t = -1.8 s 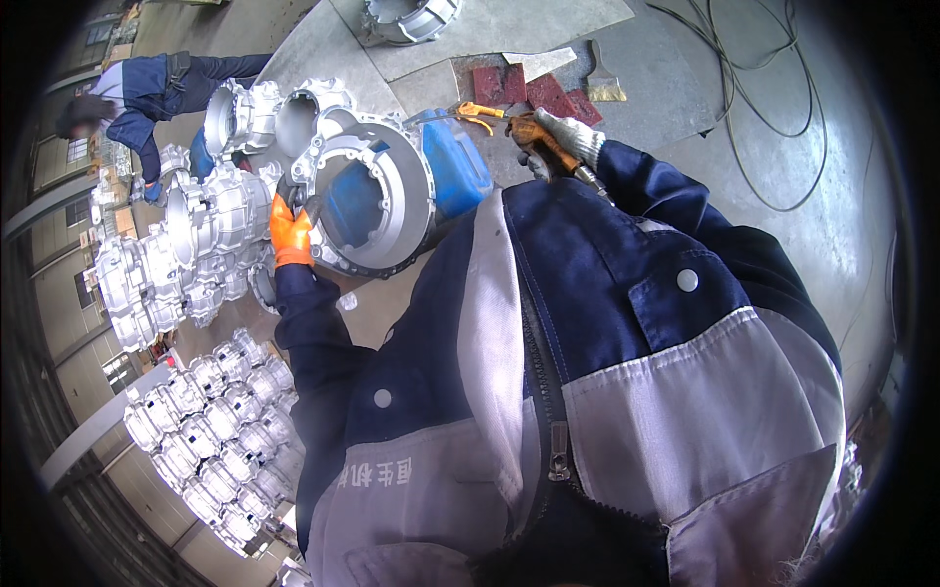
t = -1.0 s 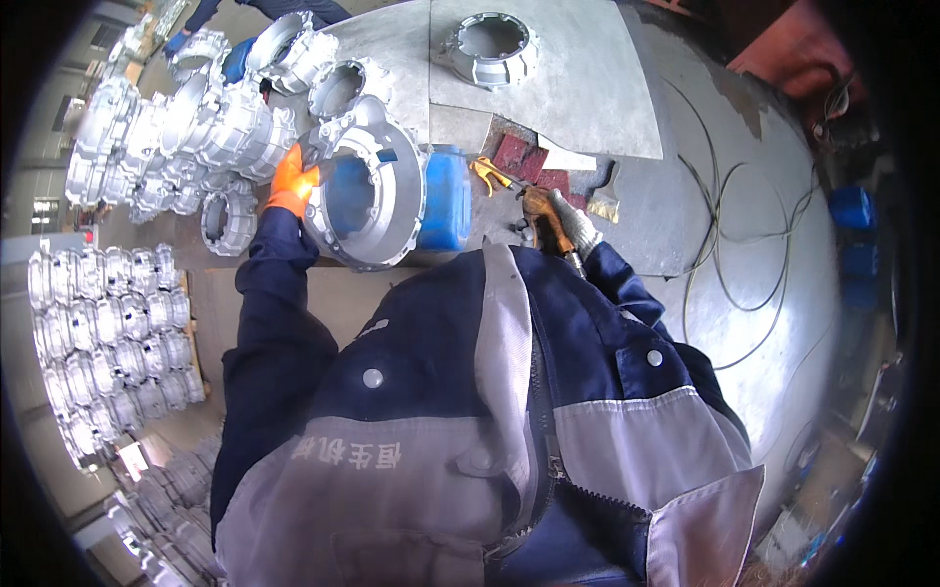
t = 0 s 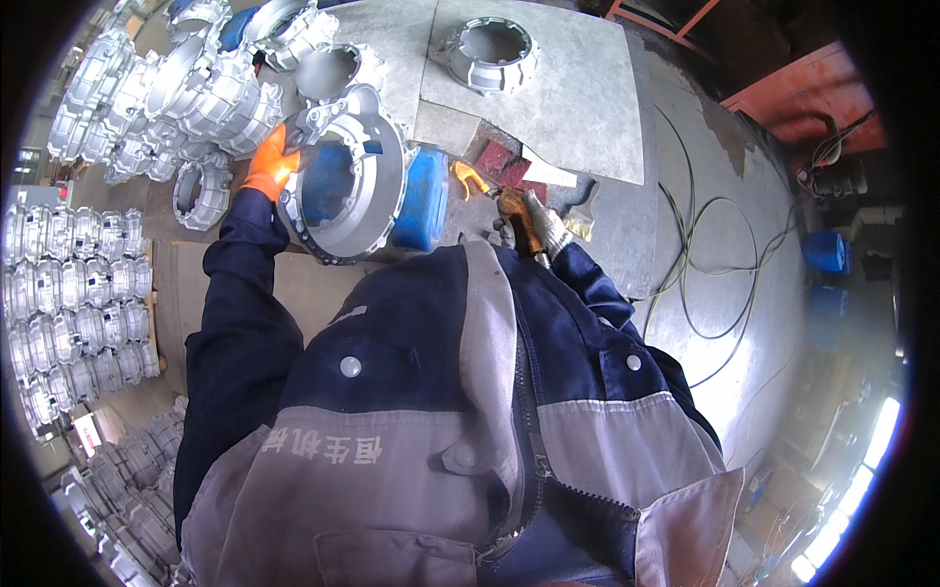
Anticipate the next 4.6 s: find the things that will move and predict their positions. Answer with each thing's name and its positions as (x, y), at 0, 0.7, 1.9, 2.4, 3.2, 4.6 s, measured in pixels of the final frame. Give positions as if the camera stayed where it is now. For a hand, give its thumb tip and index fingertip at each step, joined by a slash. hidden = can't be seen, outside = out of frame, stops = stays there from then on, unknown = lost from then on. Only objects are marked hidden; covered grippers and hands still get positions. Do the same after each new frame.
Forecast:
orange air blow gun with long nozzle: (519, 216) (521, 213) (512, 237) (509, 235) (507, 202) (510, 277)
left hand: (309, 150)/(305, 119) (309, 151)/(305, 120) (293, 145)/(292, 124) (283, 149)/(284, 132) (307, 152)/(298, 128) (292, 135)/(285, 115)
right hand: (531, 189)/(503, 195) (533, 188)/(504, 201) (524, 217)/(494, 223) (511, 232)/(488, 225) (524, 178)/(488, 171) (507, 269)/(498, 263)

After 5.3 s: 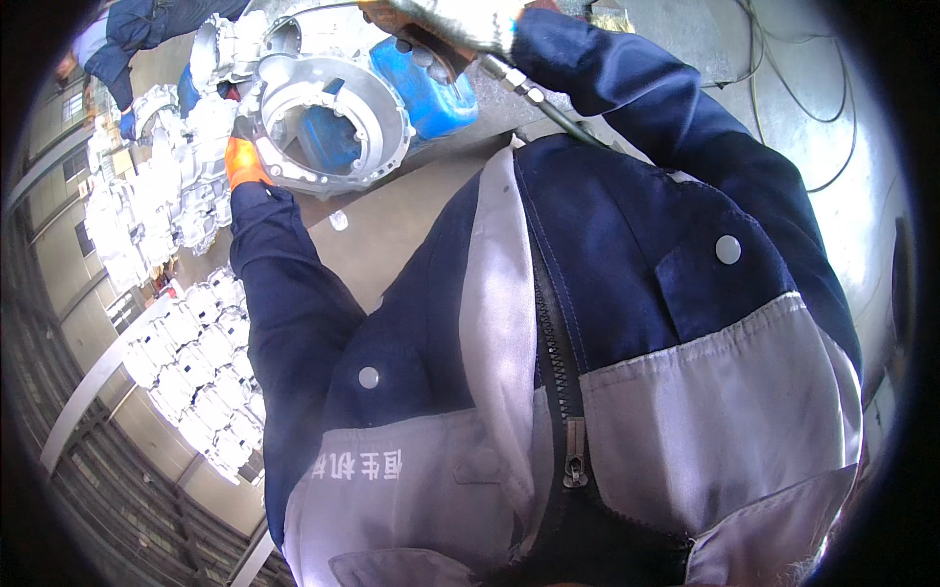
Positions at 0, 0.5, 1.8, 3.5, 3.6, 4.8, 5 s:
orange air blow gun with long nozzle: (411, 25) (539, 106) (539, 115) (534, 117) (533, 117) (533, 105) (528, 95)
left hand: (239, 120)/(253, 128) (262, 124)/(252, 121) (259, 129)/(248, 122) stops
right hand: (395, 8)/(386, 34) (532, 103)/(520, 126) (532, 116)/(513, 105) (525, 123)/(510, 109) (525, 123)/(509, 109) (516, 80)/(509, 97) (516, 70)/(511, 91)

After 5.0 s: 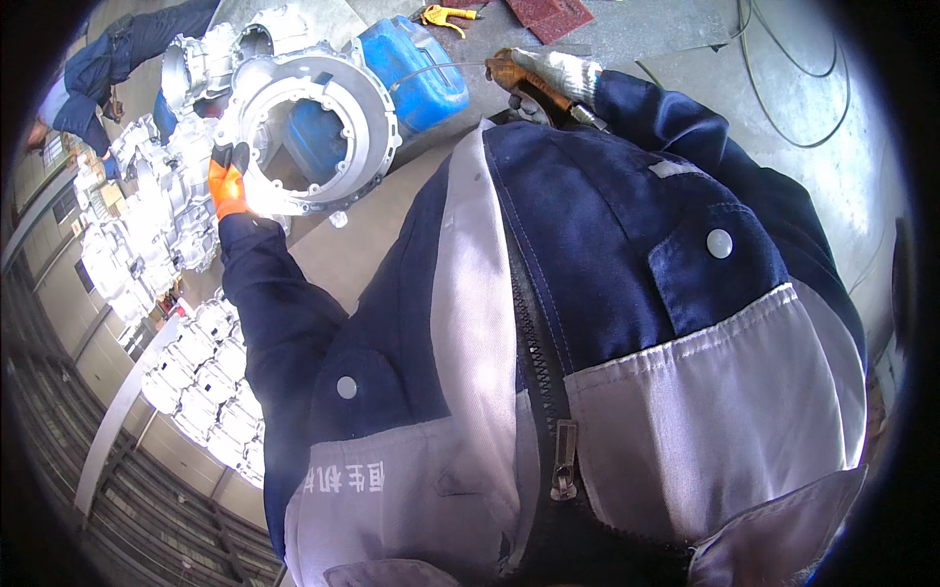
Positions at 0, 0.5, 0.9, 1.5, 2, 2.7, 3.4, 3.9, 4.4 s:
orange air blow gun with long nozzle: (523, 79) (525, 78) (524, 76) (521, 78) (522, 71) (466, 24) (493, 17) (490, 8) (562, 52)
left hand: (243, 151)/(229, 137) (240, 157)/(228, 142) (241, 158)/(227, 142) (241, 159)/(227, 144) (243, 156)/(229, 142) (249, 152)/(233, 138) (234, 155)/(228, 156) (255, 150)/(256, 148) (252, 161)/(247, 158)
right hand: (508, 54)/(503, 75) (506, 46)/(501, 71) (506, 50)/(499, 69) (503, 53)/(494, 70) (504, 39)/(494, 67) outside/(460, 37) outside/(483, 22) outside (553, 21)/(541, 52)

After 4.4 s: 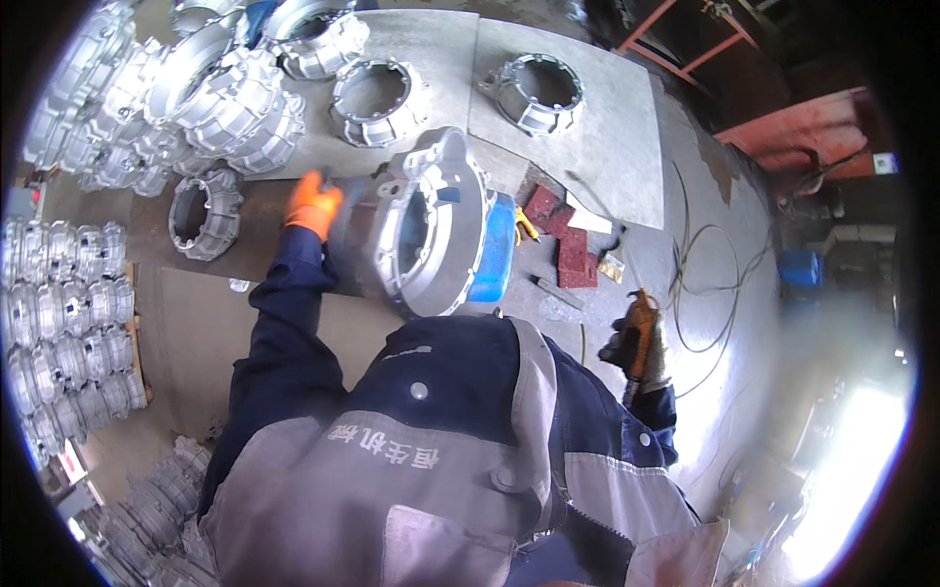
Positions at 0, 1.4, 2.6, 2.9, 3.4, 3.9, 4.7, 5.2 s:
large silver cast bell housing: (416, 227) (315, 223) (310, 223) (316, 221) (271, 249) (159, 223) (178, 205) (184, 208)
orange air blow gun with long nozzle: (640, 326) (487, 260) (490, 290) (498, 302) (498, 266) (522, 263) (525, 296) (525, 313)
left hand: (333, 184)/(319, 172) (327, 288)/(322, 280) (323, 291)/(316, 281) (326, 285)/(319, 275) (248, 248)/(247, 251) (164, 215)/(154, 222) (200, 192)/(187, 193) (290, 302)/(281, 305)
right hand: (655, 312)/(622, 316) (503, 239)/(470, 255) (501, 268)/(474, 296) (496, 277)/(474, 295) (500, 242)/(481, 256) (516, 236)/(504, 251) (512, 260)/(504, 280) (520, 291)/(503, 303)

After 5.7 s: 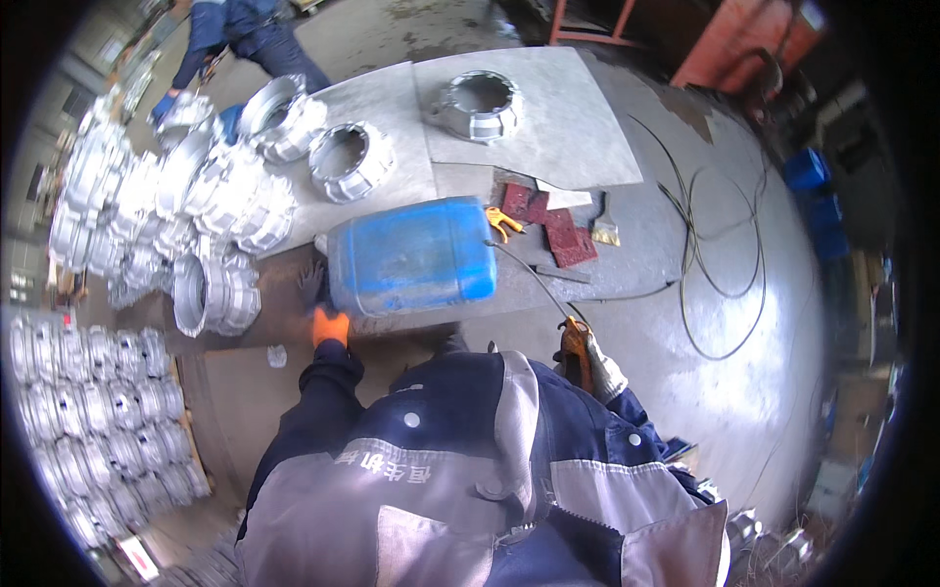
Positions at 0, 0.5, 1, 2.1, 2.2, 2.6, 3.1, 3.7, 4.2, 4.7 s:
orange air blow gun with long nozzle: (576, 348) (621, 374) (607, 405) (637, 306) (639, 296) (628, 207) (602, 212) (561, 228) (474, 191) (493, 183)
silver cast ring housing: (479, 106) (479, 106) (483, 109) (475, 154) (449, 163) (393, 226) (402, 246) (407, 242) stops
left hand: (343, 312)/(324, 307) (455, 162)/(434, 137) (475, 131)/(467, 114) (463, 130)/(460, 130) (441, 122)/(439, 125) (402, 221)/(393, 222) (446, 274)/(429, 267) (439, 273)/(426, 269) (444, 269)/(431, 270) (426, 273)/(416, 245)
right hand: (591, 335)/(563, 344) (640, 365)/(609, 369) (630, 372)/(599, 381) unknown

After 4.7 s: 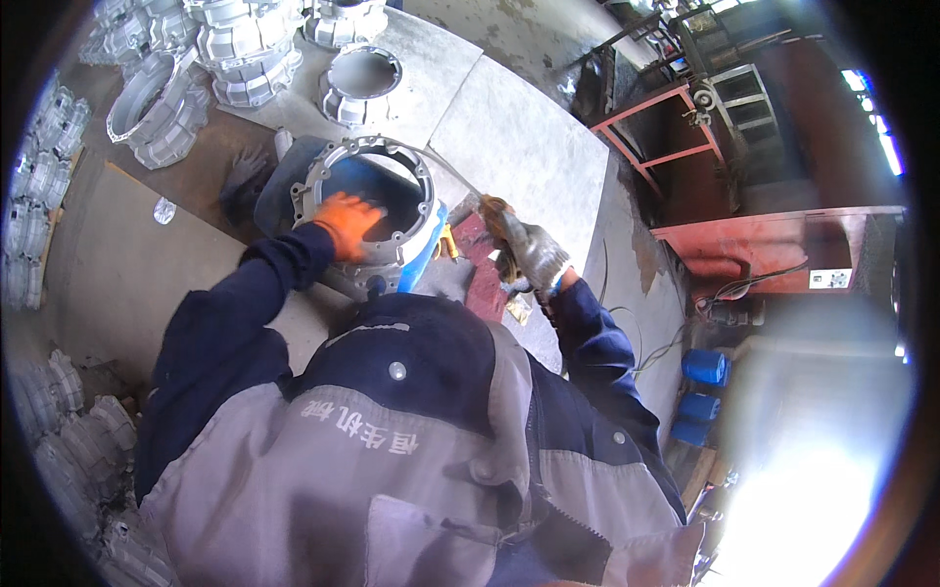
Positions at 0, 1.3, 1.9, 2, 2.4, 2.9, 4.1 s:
orange air blow gun with long nozzle: (501, 225) (550, 324) (532, 272) (536, 311) (529, 351) (501, 349) (496, 343)
left hand: (366, 245)/(376, 213) (392, 255)/(379, 250) (374, 256)/(365, 247) (372, 255)/(362, 247) (363, 249)/(345, 244) (356, 245)/(341, 236) (362, 251)/(344, 236)
right hand: (505, 211)/(492, 243) (552, 319)/(545, 342) (529, 264)/(520, 284) (544, 306)/(533, 330) (542, 340)/(519, 342) (518, 336)/(497, 333) (514, 329)/(494, 329)

